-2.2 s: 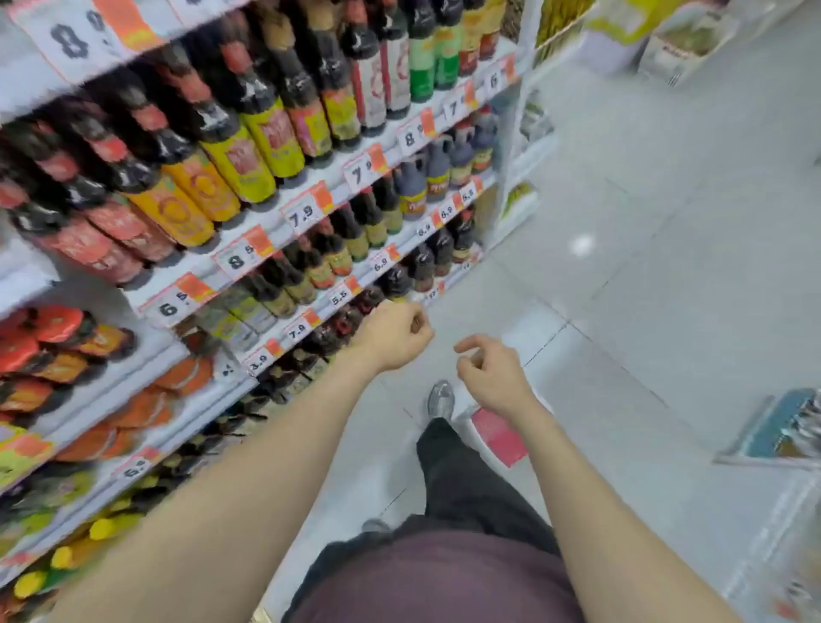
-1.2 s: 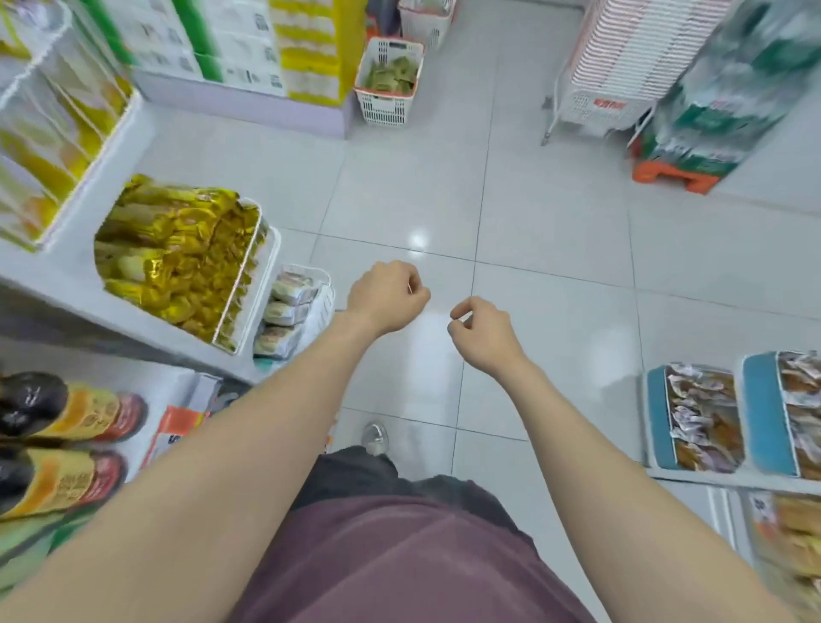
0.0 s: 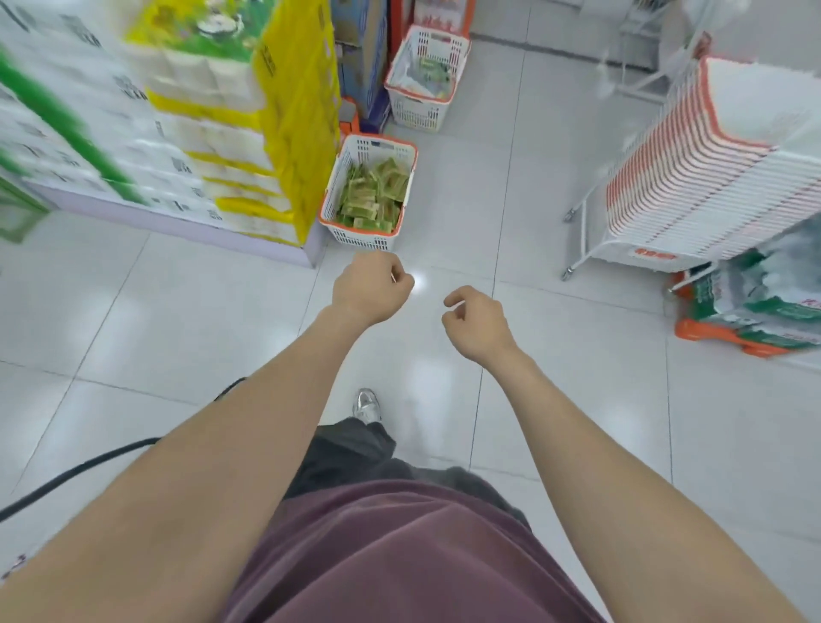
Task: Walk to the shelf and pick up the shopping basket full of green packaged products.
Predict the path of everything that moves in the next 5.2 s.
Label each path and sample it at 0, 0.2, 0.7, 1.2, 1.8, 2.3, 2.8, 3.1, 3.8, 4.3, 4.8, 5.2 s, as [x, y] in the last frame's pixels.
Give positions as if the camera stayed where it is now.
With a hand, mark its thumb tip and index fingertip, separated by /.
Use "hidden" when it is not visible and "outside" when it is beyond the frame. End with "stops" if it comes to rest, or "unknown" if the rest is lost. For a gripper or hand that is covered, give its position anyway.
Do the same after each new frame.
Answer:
white shopping basket with orange handles: [369, 190] [369, 190] [369, 190] [369, 190] [375, 188] [394, 175] [451, 128] [470, 136] [541, 385] outside outside outside
left hand: [403, 278]/[401, 287] [395, 176]/[390, 189] [391, 41]/[389, 48] [369, 99]/[368, 105] [365, 186]/[341, 165] [376, 156]/[350, 146] [433, 88]/[407, 80] [470, 82]/[442, 67] [611, 324]/[591, 280] outside outside outside
right hand: [454, 318]/[447, 308] [442, 211]/[435, 206] [426, 77]/[421, 80] [400, 126]/[397, 130] [380, 188]/[397, 172] [412, 177]/[427, 155] [472, 136]/[498, 116] [497, 153]/[531, 130] [552, 475]/[625, 494] outside outside unknown

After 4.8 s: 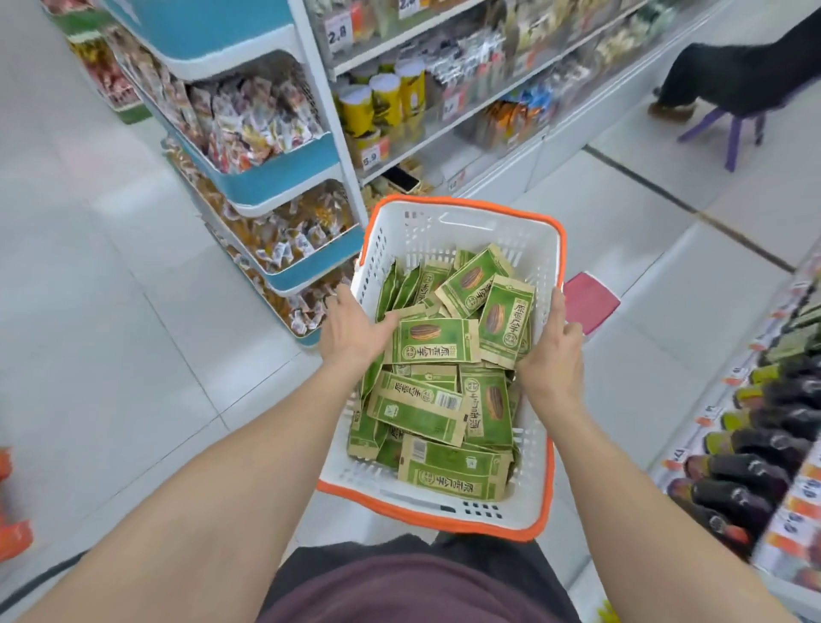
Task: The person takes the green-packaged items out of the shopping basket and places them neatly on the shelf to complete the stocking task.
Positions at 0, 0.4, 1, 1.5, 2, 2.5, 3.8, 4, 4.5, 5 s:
white shopping basket with orange handles: [449, 366] [509, 238] [515, 208] [500, 252] [491, 251] stops
left hand: [400, 309]/[345, 290] [469, 191]/[426, 182] [485, 179]/[468, 168] [477, 241]/[462, 226] [475, 240]/[469, 237] [499, 160]/[498, 165] [495, 99]/[492, 108] [481, 154]/[481, 158] [469, 241]/[461, 239] [478, 260]/[471, 254]
right hand: [541, 363]/[562, 290] [578, 236]/[601, 175] [548, 216]/[575, 185] [529, 266]/[545, 239] [505, 263]/[508, 257] [527, 164]/[514, 168] [525, 119]/[506, 120] [505, 161]/[488, 161] [488, 241]/[474, 243] [498, 233]/[488, 237]

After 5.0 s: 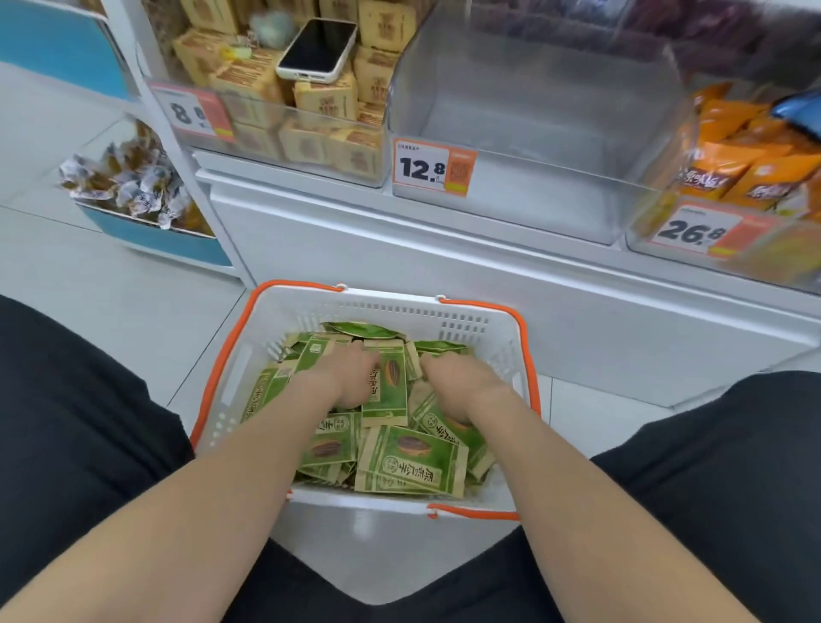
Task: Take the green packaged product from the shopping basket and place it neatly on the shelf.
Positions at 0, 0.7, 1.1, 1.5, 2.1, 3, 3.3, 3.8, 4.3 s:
green sunflower seed packet: [443, 421] [471, 414] [463, 394] [472, 362] [467, 267] [484, 81] [474, 87] [468, 67] [462, 54]
left hand: [359, 383]/[379, 364] [393, 385]/[430, 370] [443, 388]/[461, 367] [457, 355]/[452, 357] [444, 246]/[466, 257] [413, 99]/[427, 73] [423, 91]/[430, 78] [427, 92]/[433, 105] [426, 89]/[428, 103]
right hand: [452, 385]/[430, 370] [488, 432]/[489, 415] [481, 389]/[462, 369] [494, 344]/[516, 322] [458, 281]/[483, 254] [446, 59]/[479, 90] [431, 74]/[472, 93] [475, 80]/[484, 74] [443, 100]/[446, 71]

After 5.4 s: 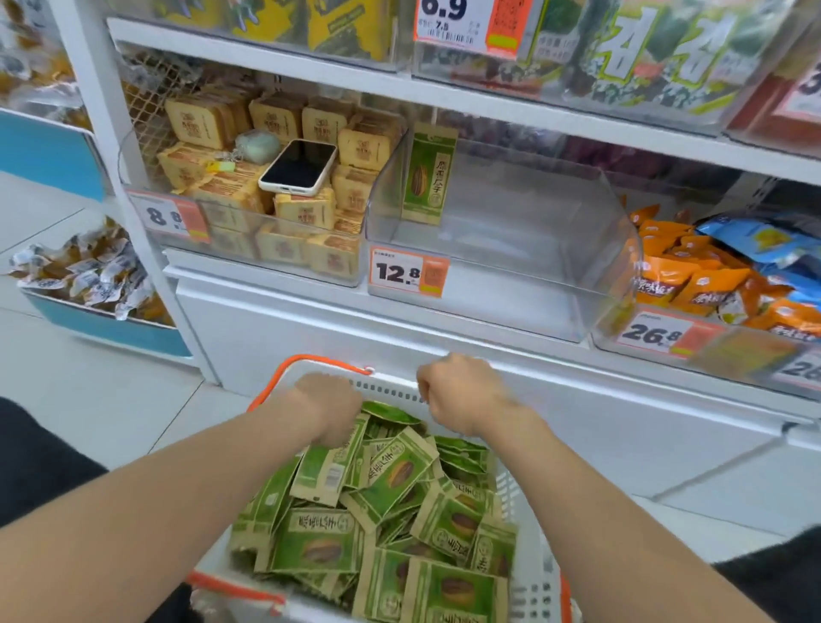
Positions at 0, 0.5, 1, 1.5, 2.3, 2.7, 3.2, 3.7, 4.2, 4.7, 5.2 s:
green sunflower seed packet: [328, 462] [378, 463] [375, 437] [405, 406] [440, 232] [447, 193] [435, 197] [428, 177] [421, 224] [426, 169] [422, 219]
left hand: [345, 420]/[346, 415] [344, 515]/[386, 430] [346, 459]/[384, 417] [388, 382]/[380, 390] [421, 194]/[418, 214] [397, 184]/[396, 184] [396, 206]/[401, 208] [398, 206]/[399, 213] [396, 207]/[391, 205] [395, 215]/[389, 222] [397, 211]/[391, 212]
right hand: [442, 391]/[428, 394] [426, 477]/[424, 479] [383, 490]/[395, 422] [411, 403]/[401, 412] [453, 222]/[462, 209] [451, 174]/[467, 186] [449, 212]/[436, 188] [420, 220]/[410, 199] [421, 242]/[413, 227] [429, 222]/[421, 191] [429, 233]/[423, 203]

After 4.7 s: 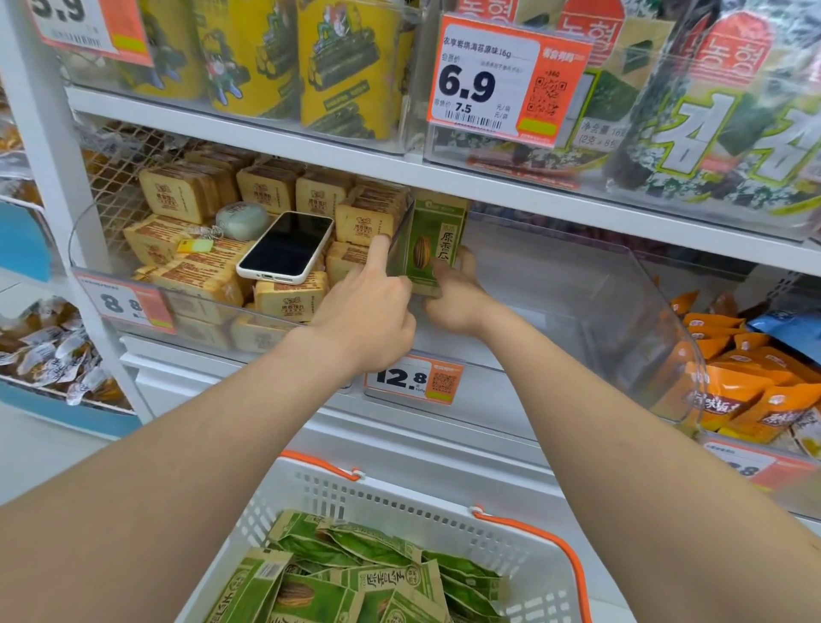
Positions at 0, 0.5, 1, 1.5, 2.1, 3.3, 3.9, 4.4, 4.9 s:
green sunflower seed packet: [434, 244] [428, 298] [431, 328] [431, 328] [431, 328] hidden hidden hidden hidden
green sunflower seed packet: hidden hidden hidden hidden hidden [484, 342] [444, 311] [427, 301] [436, 267]
left hand: [398, 306]/[392, 312] [402, 301]/[394, 300] [424, 341]/[407, 339] outside outside/[388, 580] [421, 286]/[413, 329] [411, 315]/[419, 319] [415, 310]/[419, 328] [417, 309]/[414, 332]
right hand: [436, 304]/[427, 267] [436, 317]/[429, 279] [489, 304]/[454, 309] [463, 562]/[467, 571] outside/[457, 616] [508, 300]/[488, 329] [440, 324]/[451, 315] [416, 316]/[441, 296] [435, 282]/[455, 252]

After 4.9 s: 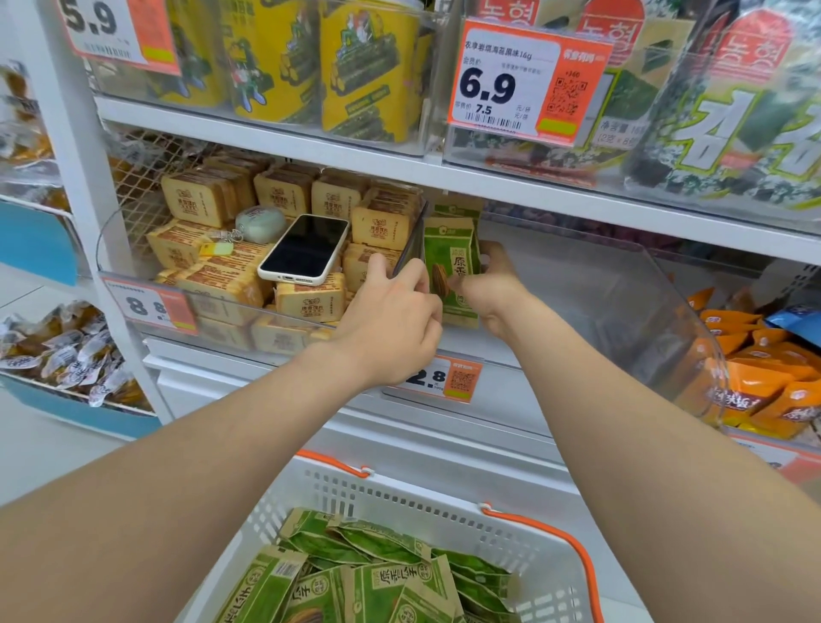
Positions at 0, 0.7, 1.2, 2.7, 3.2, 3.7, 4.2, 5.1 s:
green sunflower seed packet: [450, 267] [446, 250] [450, 249] [463, 264] [463, 264] [463, 264] [463, 264] hidden
green sunflower seed packet: [421, 609] hidden hidden outside outside [435, 487] [476, 307] [445, 279]
left hand: [436, 308]/[432, 331] [434, 310]/[425, 329] [435, 310]/[423, 329] outside outside [504, 475]/[490, 532] [464, 300]/[473, 291] [405, 269]/[411, 234]
right hand: [450, 282]/[469, 252] [438, 272]/[479, 243] [438, 279]/[476, 259] outside outside [449, 564]/[461, 518] [510, 313]/[502, 290] [414, 278]/[498, 241]

